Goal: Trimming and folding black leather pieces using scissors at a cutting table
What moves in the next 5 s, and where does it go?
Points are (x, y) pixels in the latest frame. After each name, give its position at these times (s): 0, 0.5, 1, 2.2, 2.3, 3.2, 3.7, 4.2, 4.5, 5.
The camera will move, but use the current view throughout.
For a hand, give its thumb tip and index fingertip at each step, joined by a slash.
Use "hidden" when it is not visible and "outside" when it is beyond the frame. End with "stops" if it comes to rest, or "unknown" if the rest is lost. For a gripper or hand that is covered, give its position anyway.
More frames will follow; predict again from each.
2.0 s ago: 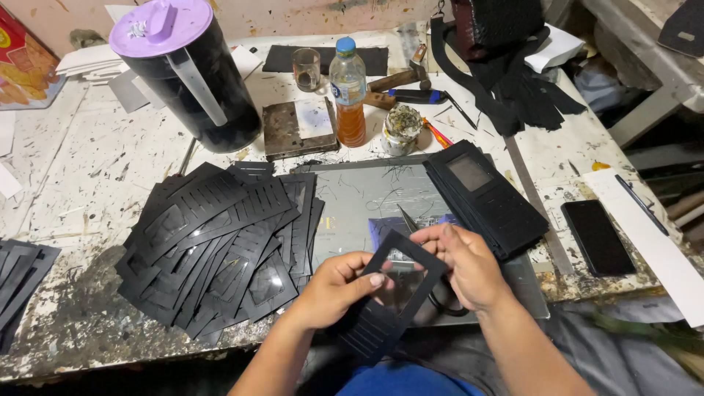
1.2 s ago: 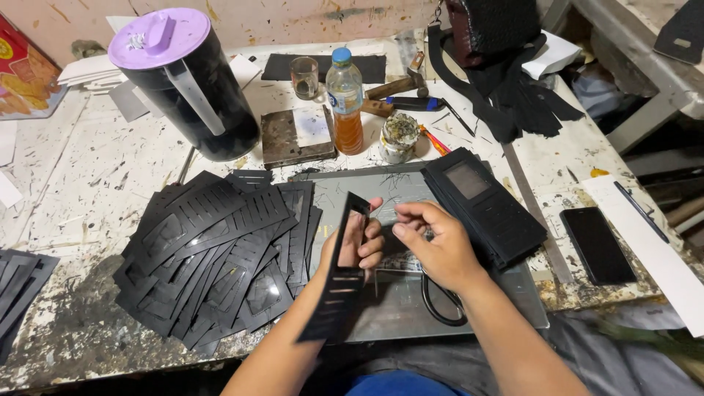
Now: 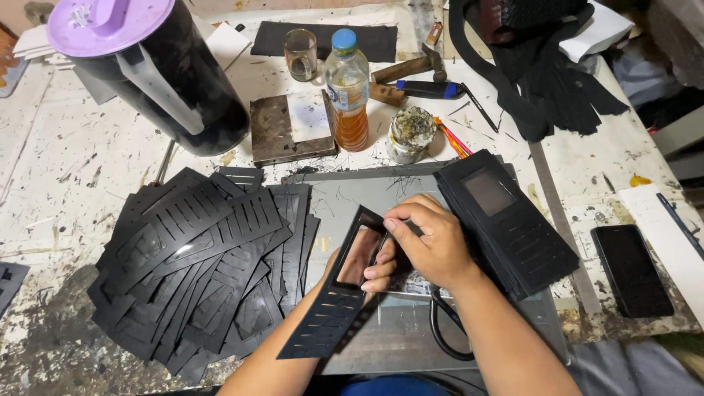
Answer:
black leather wallet panel with window and card slots: (341, 286) (376, 294) (385, 283) (386, 293) (388, 295) (385, 298) (385, 293) (386, 292) (377, 290) (326, 292)
left hand: (369, 229)/(377, 245) (366, 225)/(373, 226) (362, 227)/(366, 226) (365, 227)/(373, 232) (369, 230)/(377, 233) (368, 230)/(374, 233) (363, 229)/(368, 232) (361, 229)/(368, 230) (348, 226)/(361, 238) (351, 225)/(362, 237)
right hand: (389, 219)/(387, 217) (393, 215)/(390, 218) (382, 230)/(382, 230) (380, 227)/(385, 234) (382, 230)/(385, 232) (386, 232)/(391, 237) (395, 230)/(396, 234) (393, 228)/(392, 229) (404, 209)/(401, 208) (380, 227)/(376, 220)

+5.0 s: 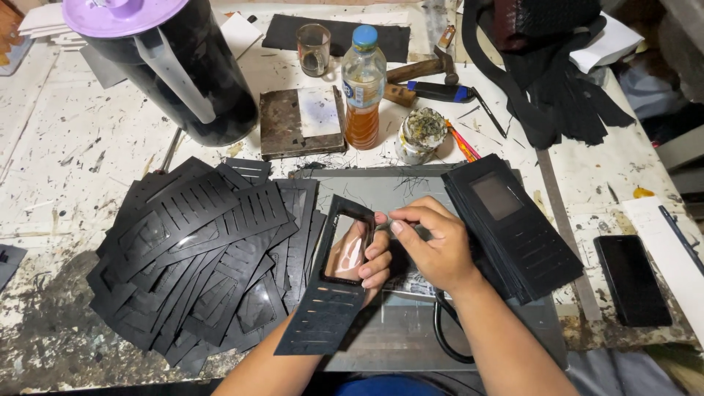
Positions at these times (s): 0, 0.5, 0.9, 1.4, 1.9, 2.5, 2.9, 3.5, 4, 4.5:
black leather wallet panel with window and card slots: (336, 284) (342, 283) (348, 287) (357, 289) (391, 290) (390, 297) (395, 297) (388, 298) (393, 298) (388, 290)
left hand: (363, 219)/(374, 231) (369, 211)/(377, 245) (370, 225)/(386, 231) (373, 220)/(384, 227) (378, 221)/(382, 232) (374, 226)/(377, 234) (370, 224)/(377, 235) (379, 228)/(385, 240) (377, 226)/(380, 235) (372, 222)/(380, 229)
right hand: (394, 222)/(391, 215) (382, 235)/(376, 216) (379, 239)/(377, 222) (384, 233)/(384, 221) (388, 231)/(403, 223) (398, 232)/(418, 228) (387, 234)/(406, 230) (390, 237)/(414, 238) (384, 245)/(410, 237) (399, 225)/(408, 220)

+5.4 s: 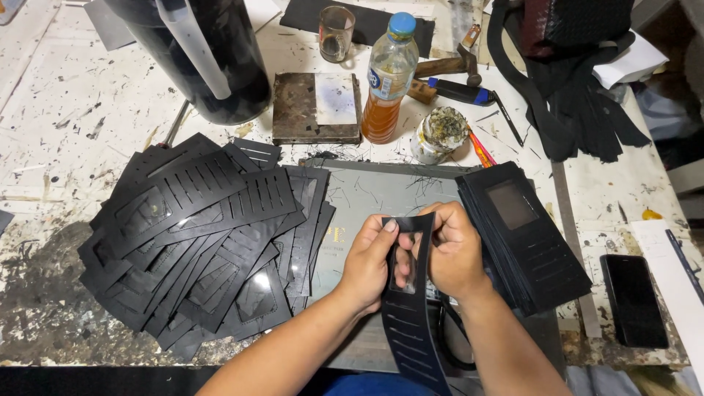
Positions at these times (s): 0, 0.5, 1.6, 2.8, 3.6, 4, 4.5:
right hand: (407, 236)/(430, 230) (403, 233)/(422, 237) (402, 243)/(434, 236) (405, 236)/(422, 228) (401, 234)/(415, 237) (406, 232)/(421, 228) (409, 233)/(429, 234)

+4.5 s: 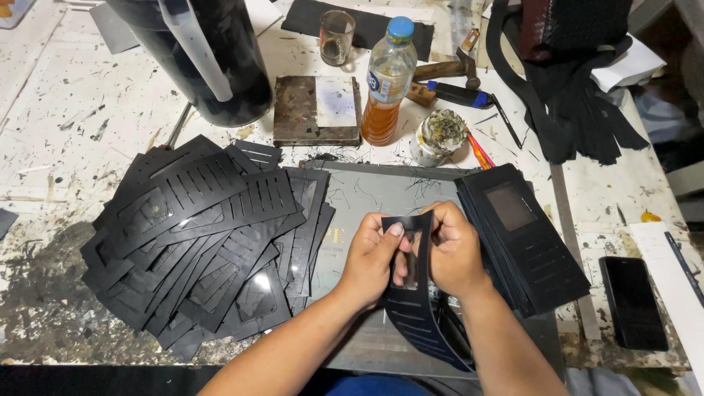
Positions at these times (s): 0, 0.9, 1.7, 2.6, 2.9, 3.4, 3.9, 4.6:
black leather wallet panel with window and card slots: (411, 294) (413, 293) (406, 295) (392, 217) (400, 219) (406, 208) (437, 228) (445, 245)
large black-handled scissors: (445, 310) (445, 310) (445, 310) (449, 309) (452, 306) (481, 324) (444, 344) (427, 321)
left hand: (396, 227)/(397, 226) (392, 224)/(392, 225) (389, 224)/(391, 224) (340, 198)/(352, 199) (342, 198)/(355, 197) (355, 216)/(365, 186) (372, 228)/(394, 203) (389, 230)/(407, 222)
right hand: (408, 233)/(428, 234) (408, 231)/(424, 231) (408, 233)/(428, 232) (452, 339)/(472, 319) (463, 342)/(477, 319) (493, 360)/(515, 370) outside/(426, 366) (459, 351)/(405, 343)

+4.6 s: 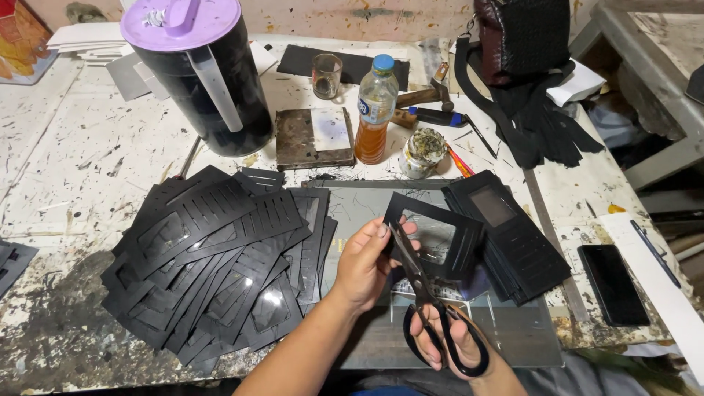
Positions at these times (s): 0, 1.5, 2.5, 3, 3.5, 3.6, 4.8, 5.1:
black leather wallet panel with window and card slots: (437, 236) (422, 295) (426, 317) (425, 266) (410, 298) (410, 296) (401, 313) (401, 319)
large black-handled scissors: (428, 301) hidden hidden (448, 270) stops
left hand: (387, 227)/(401, 220) (399, 236)/(411, 260) (415, 258)/(414, 262) (423, 263)/(434, 236) (414, 247)/(415, 243) (416, 247)/(416, 244) (430, 273)/(425, 277) (436, 288)/(432, 286)
right hand: (459, 326)/(411, 331) (442, 302)/(434, 281) (444, 301)/(439, 302) (409, 321)/(414, 288) (434, 302)/(437, 297) (432, 304)/(435, 300) (441, 285)/(443, 281) (445, 271)/(449, 273)

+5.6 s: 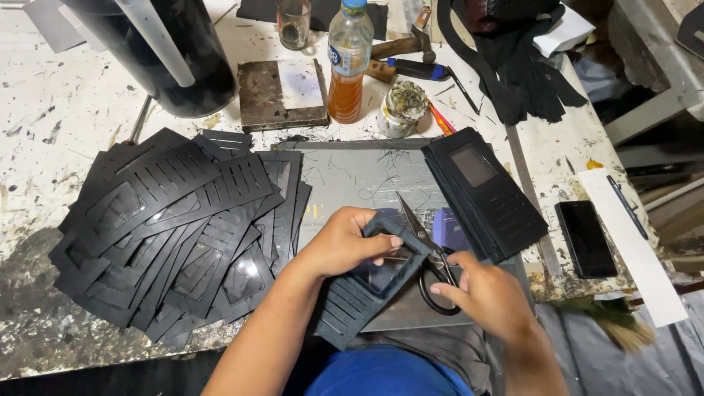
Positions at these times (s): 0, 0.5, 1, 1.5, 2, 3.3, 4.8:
black leather wallet panel with window and card slots: (365, 284) (358, 279) (352, 291) (347, 295) (347, 294) (518, 203) (481, 183)
large black-handled scissors: (429, 254) (472, 286) (454, 301) (446, 295) (454, 289) (449, 278) (449, 278)
left hand: (398, 243)/(391, 249) (390, 239)/(381, 244) (388, 252)/(382, 252) (382, 258)/(383, 259) (383, 254)/(380, 253) (318, 204)/(354, 182) (401, 248)/(400, 227)
right hand: (435, 288)/(450, 265) (455, 316)/(463, 310) (485, 340)/(451, 335) (466, 331)/(449, 323) (459, 328)/(454, 310) (501, 223)/(560, 193) (486, 218)/(513, 192)

